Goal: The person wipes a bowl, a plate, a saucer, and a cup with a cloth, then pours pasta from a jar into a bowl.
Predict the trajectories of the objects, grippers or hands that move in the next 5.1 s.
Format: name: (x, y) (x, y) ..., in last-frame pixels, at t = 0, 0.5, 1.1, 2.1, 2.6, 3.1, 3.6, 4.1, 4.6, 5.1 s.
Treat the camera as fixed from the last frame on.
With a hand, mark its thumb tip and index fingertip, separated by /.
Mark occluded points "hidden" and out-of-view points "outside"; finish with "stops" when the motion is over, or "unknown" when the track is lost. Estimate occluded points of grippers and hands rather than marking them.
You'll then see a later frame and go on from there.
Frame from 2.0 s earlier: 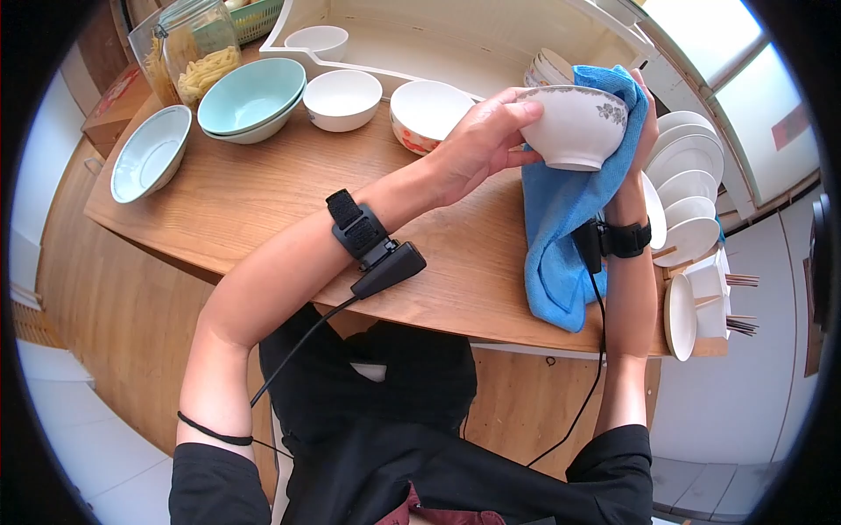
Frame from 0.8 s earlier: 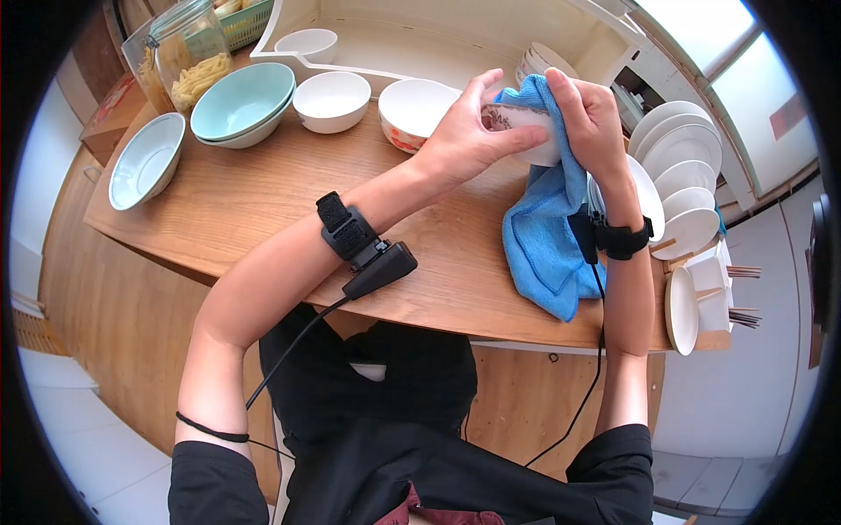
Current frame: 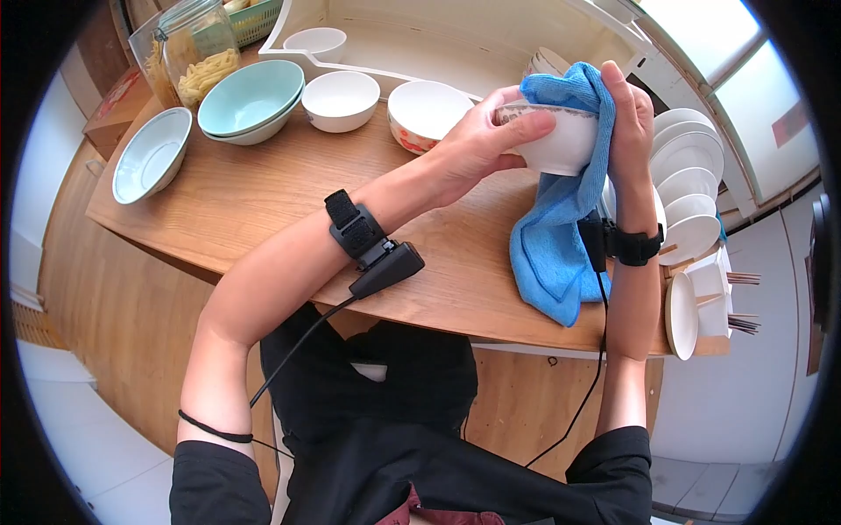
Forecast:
blue cloth: (562, 217) (576, 210) (662, 184) (703, 232) (697, 236) (693, 232) (690, 223) (687, 222) stops
white bowl with gray floral rim: (552, 136) (559, 145) (540, 183) (534, 189) (448, 68) (380, 66) (440, 91) (436, 109) stops
left hand: (552, 121)/(542, 98) (558, 134)/(532, 97) (548, 219)/(542, 138) (543, 232)/(535, 147) (486, 118)/(443, 35) (410, 92)/(366, 40) (464, 123)/(437, 60) (454, 143)/(436, 87) (450, 146)/(434, 82) (530, 87)/(512, 59)
right hand: (615, 66)/(586, 106) (643, 64)/(622, 99) (757, 132)/(755, 112) (799, 236)/(808, 192) (795, 207)/(789, 173) (786, 195)/(775, 167) (784, 186)/(770, 161) (780, 181)/(764, 161) (781, 177)/(762, 159) (784, 158)/(763, 145)

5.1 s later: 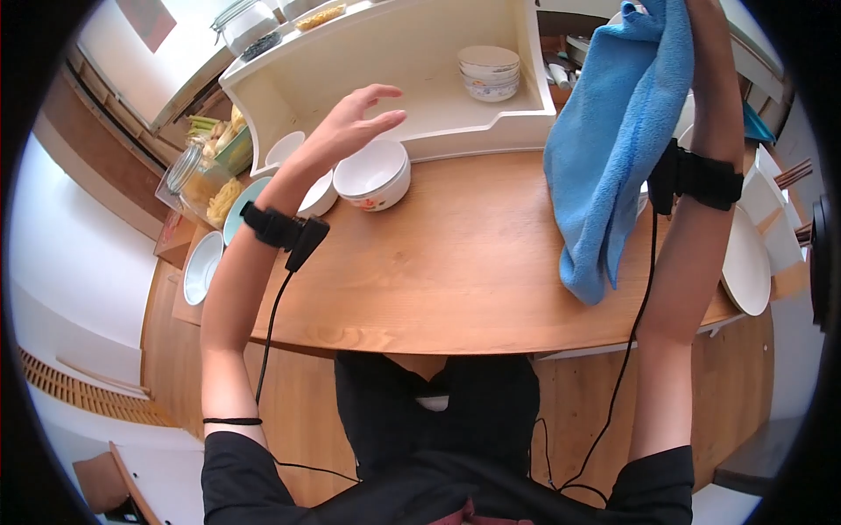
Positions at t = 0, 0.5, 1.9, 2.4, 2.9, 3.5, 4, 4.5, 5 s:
blue cloth: (614, 142) (618, 113) (425, 159) (395, 181) (444, 172) (420, 227) (448, 215) (421, 226) (451, 216)
white bowl with gray floral rim: (489, 62) (489, 62) (448, 51) (408, 66) (461, 30) (445, 122) (428, 70) (436, 114) (442, 76)
left hand: (404, 115)/(396, 94) (488, 75)/(475, 48) (325, 56)/(353, 64) (317, 78)/(332, 65) (340, 93)/(358, 48) (388, 153)/(362, 105) (315, 138)/(342, 104) (332, 148)/(335, 93) (325, 137)/(373, 113)

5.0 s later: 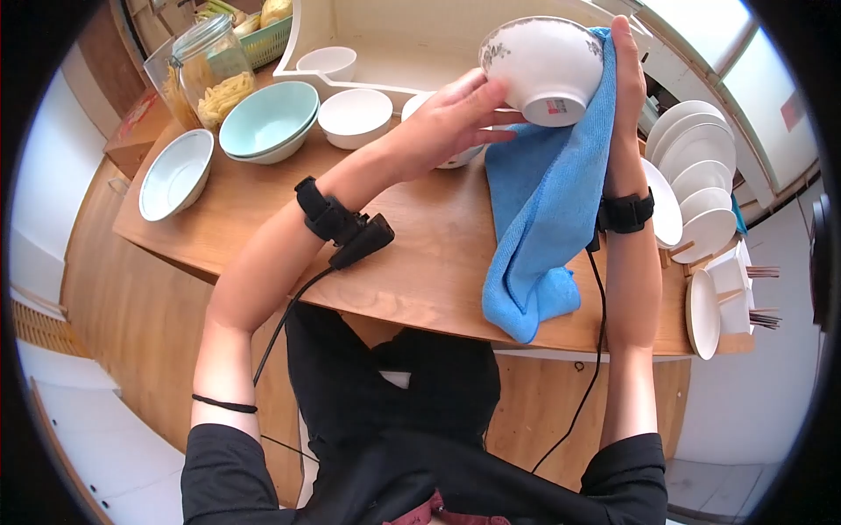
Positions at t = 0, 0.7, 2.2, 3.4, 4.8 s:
blue cloth: (549, 210) (510, 213) (548, 130) (543, 142) (541, 148)
white bowl with gray floral rim: (543, 70) (483, 67) (493, 74) (480, 64) (488, 61)
left hand: (498, 78)/(520, 78) (435, 36)/(503, 57) (468, 59)/(494, 52) (503, 89)/(455, 34) (506, 104)/(461, 19)
right hand: (616, 31)/(579, 50) (539, 45)/(523, 57) (563, 81)/(539, 38) (528, 107)/(524, 80) (532, 107)/(530, 96)

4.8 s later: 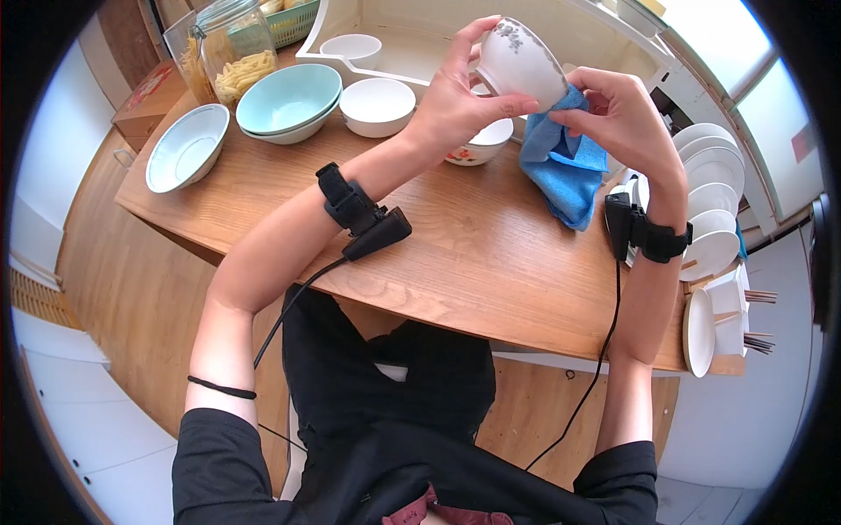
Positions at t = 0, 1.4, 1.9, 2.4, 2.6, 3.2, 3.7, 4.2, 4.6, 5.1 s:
left hand: (537, 108)/(499, 20) (486, 42)/(491, 19) (523, 82)/(499, 29) (494, 45)/(545, 83) (496, 44)/(534, 71) (527, 85)/(486, 42) (507, 57)/(535, 64) (533, 101)/(493, 29) (532, 105)/(512, 10) (525, 87)/(501, 30)
right hand: (560, 114)/(559, 103) (570, 101)/(568, 88) (565, 105)/(562, 89) (577, 99)/(575, 85) (576, 103)/(569, 89) (568, 103)/(565, 88) (578, 100)/(576, 87) (565, 109)/(559, 92) (555, 106)/(556, 92) (556, 96)/(550, 72)

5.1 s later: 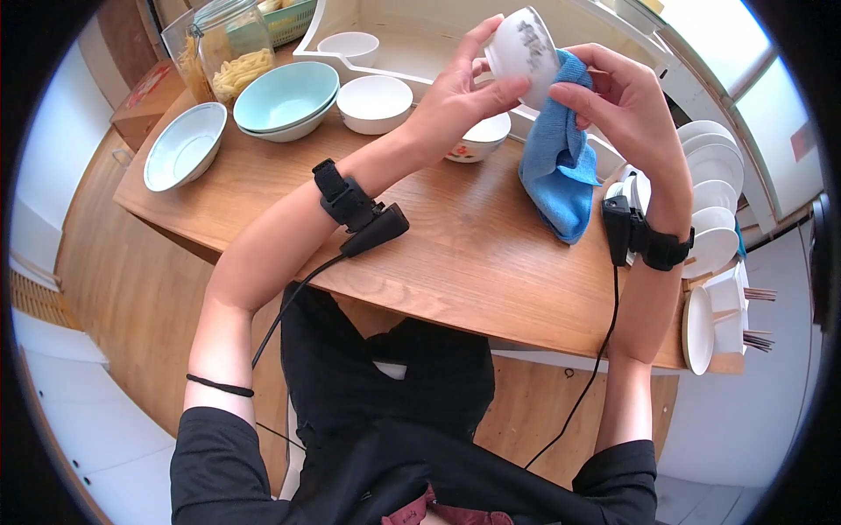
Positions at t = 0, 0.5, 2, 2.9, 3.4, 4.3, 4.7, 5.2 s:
blue cloth: (559, 151) (553, 146) (579, 137) (607, 140) (606, 144) (660, 172) (683, 181) (695, 218)
white bowl with gray floral rim: (523, 56) (497, 57) (485, 51) (487, 61) (482, 76) (466, 109) (468, 115) (468, 115)
left hand: (523, 84)/(499, 27) (455, 30)/(519, 59) (459, 43)/(507, 64) (453, 29)/(483, 42) (452, 42)/(466, 51) (444, 70)/(451, 61) (450, 80)/(460, 61) (559, 64)/(558, 56)
right hand: (554, 92)/(548, 68) (543, 113)/(528, 89) (612, 71)/(606, 75) (652, 76)/(642, 71) (649, 77)/(640, 68) (723, 95)/(713, 107) (751, 116)/(740, 124) (798, 204)/(801, 205)

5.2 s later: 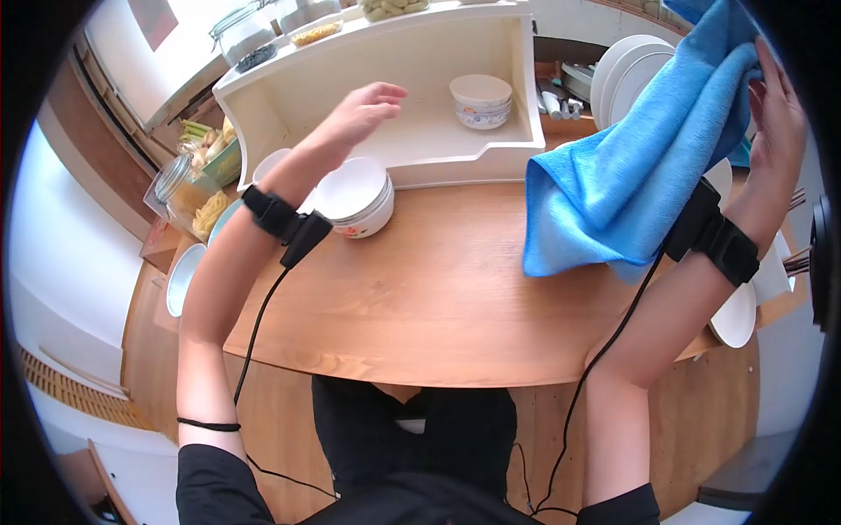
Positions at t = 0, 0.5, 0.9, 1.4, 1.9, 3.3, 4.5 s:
blue cloth: (644, 164) (717, 129) (711, 109) (692, 31) (443, 49) (379, 197) (399, 205)
small white patterned bowl: (481, 93) (481, 93) (478, 96) (428, 69) (341, 77) (366, 105) (387, 88)
left hand: (395, 104)/(403, 94) (488, 106)/(472, 86) (488, 99)/(475, 102) (415, 105)/(416, 93) (291, 126)/(276, 110) (277, 152)/(284, 108) (253, 90)/(318, 72)

